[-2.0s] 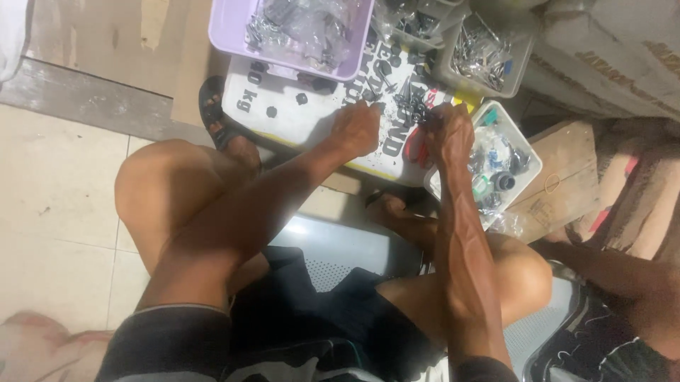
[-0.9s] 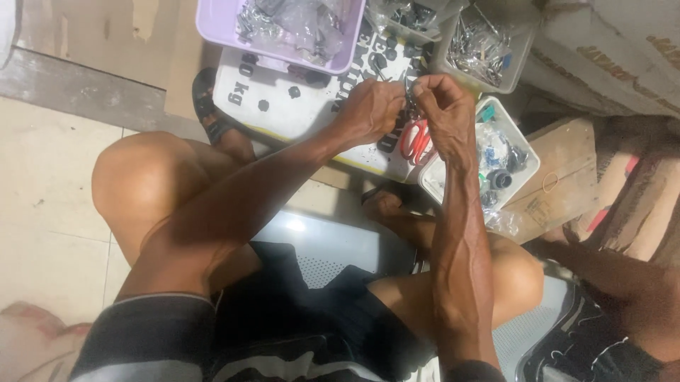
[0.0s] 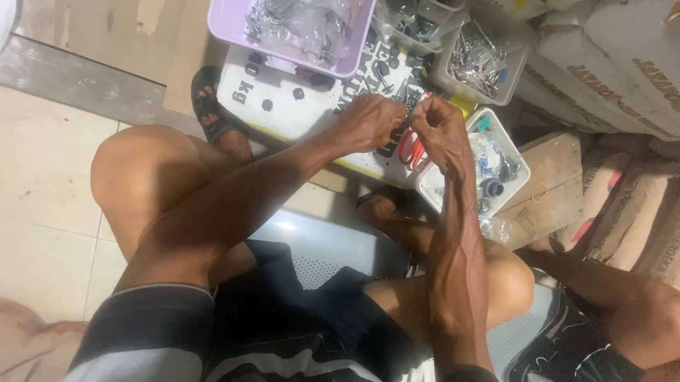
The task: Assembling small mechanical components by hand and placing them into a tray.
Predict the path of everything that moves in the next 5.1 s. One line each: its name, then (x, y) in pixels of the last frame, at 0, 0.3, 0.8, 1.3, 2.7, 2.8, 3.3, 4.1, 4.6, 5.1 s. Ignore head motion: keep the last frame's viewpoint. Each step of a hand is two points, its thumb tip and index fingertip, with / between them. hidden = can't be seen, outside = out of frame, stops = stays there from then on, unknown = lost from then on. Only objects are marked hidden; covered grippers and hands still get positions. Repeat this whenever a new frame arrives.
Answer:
small metal pin: (408, 115) (412, 102) (405, 120) (395, 109) hidden hidden hidden hidden hidden hidden
small metal pin: hidden hidden hidden hidden (445, 108) (450, 104) (424, 78) (398, 120) (382, 101) hidden
left hand: (399, 118)/(389, 129) (403, 102)/(393, 106) (394, 106)/(392, 111) (377, 108)/(376, 112) (419, 110)/(422, 112) (417, 116)/(421, 111) (411, 82)/(405, 81) (391, 122)/(388, 124) (375, 105)/(372, 101) (376, 109)/(375, 98)
right hand: (411, 120)/(411, 118) (414, 104)/(416, 104) (402, 124)/(412, 121) (399, 115)/(397, 113) (450, 112)/(458, 102) (449, 111)/(456, 102) (428, 94)/(427, 81) (404, 136)/(399, 127) (384, 118)/(387, 109) (419, 108)/(415, 105)

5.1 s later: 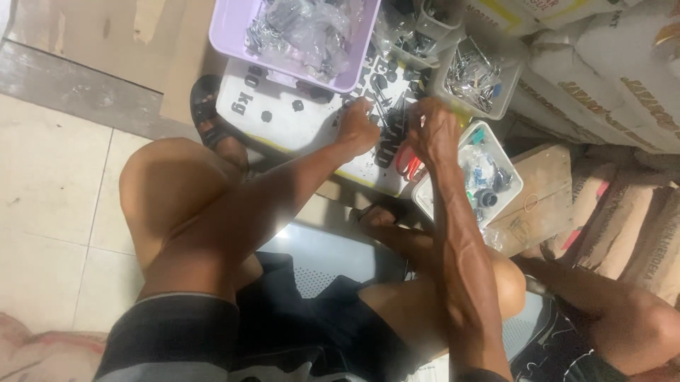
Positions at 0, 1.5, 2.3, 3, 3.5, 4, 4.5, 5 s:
left hand: (372, 122)/(371, 111) (405, 109)/(408, 114) (378, 112)/(380, 116) (372, 122)/(375, 119) (367, 125)/(371, 126) (394, 119)/(403, 125) (387, 125)/(386, 133) (396, 108)/(396, 115)
right hand: (415, 121)/(411, 119) (423, 114)/(423, 107) (419, 127)/(424, 122) (405, 124)/(408, 117) (402, 124)/(406, 122) (413, 120)/(416, 114) (409, 127)/(411, 120) (401, 125)/(406, 119)

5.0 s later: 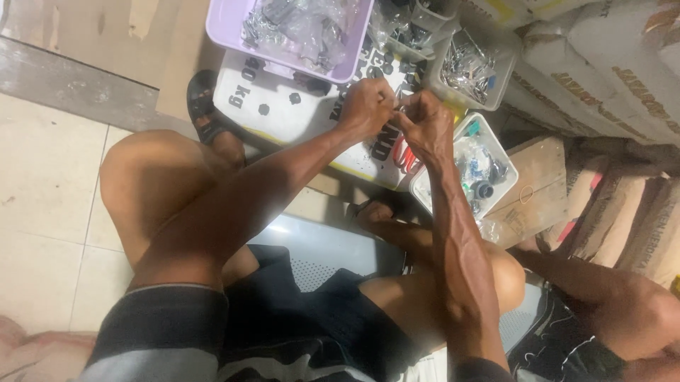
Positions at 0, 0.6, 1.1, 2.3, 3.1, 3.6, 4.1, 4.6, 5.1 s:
small metal pin: hidden hidden hidden hidden hidden hidden (419, 93) (443, 105) (432, 92)
left hand: (392, 101)/(392, 109) (369, 105)/(368, 108) (371, 104)/(373, 111) (393, 115)/(396, 116) (361, 108)/(361, 107) (373, 133)/(371, 134) (406, 88)/(406, 95) (419, 91)/(421, 110) (429, 84)/(419, 91)
right hand: (398, 118)/(403, 112) (408, 113)/(412, 106) (399, 111)/(399, 109) (407, 113)/(404, 107) (404, 112)/(409, 104) (389, 105)/(388, 94) (436, 104)/(428, 100) (456, 106)/(457, 103) (435, 92)/(434, 97)

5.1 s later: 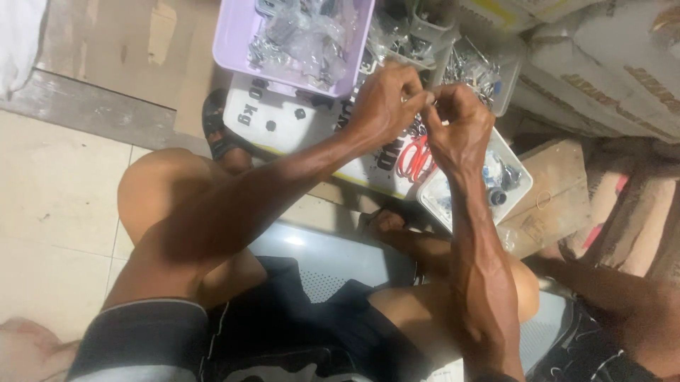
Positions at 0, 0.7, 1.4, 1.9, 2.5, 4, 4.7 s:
left hand: (424, 90)/(414, 98) (374, 119)/(369, 120) (379, 133)/(373, 134) (386, 135)/(380, 139) (389, 128)/(384, 129) (400, 116)/(399, 120) (381, 120)/(383, 119)
right hand: (430, 98)/(429, 103) (404, 121)/(400, 115) (420, 137)/(421, 130) (417, 137)/(418, 132) (412, 129)/(410, 130) (406, 127)/(413, 124) (422, 113)/(421, 109)

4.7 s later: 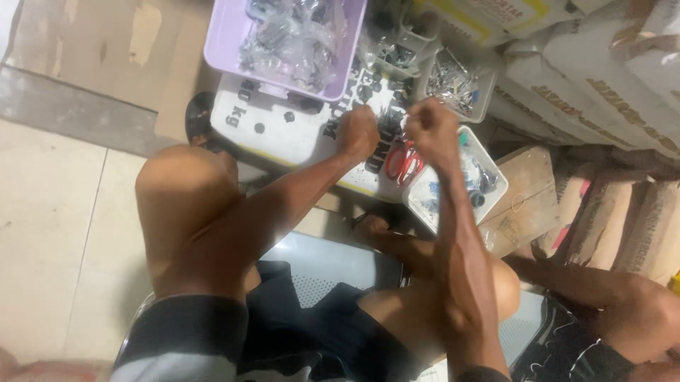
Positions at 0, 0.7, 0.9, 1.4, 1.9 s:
small metal pin: hidden hidden hidden (414, 117) (410, 98)
left hand: (369, 125)/(371, 124) (382, 137)/(378, 135) (374, 166)/(373, 168) (393, 126)/(402, 112) (393, 106)/(393, 118)
right hand: (410, 118)/(409, 113) (418, 134)/(412, 128) (403, 145)/(401, 139) (418, 123)/(417, 123) (421, 107)/(420, 108)

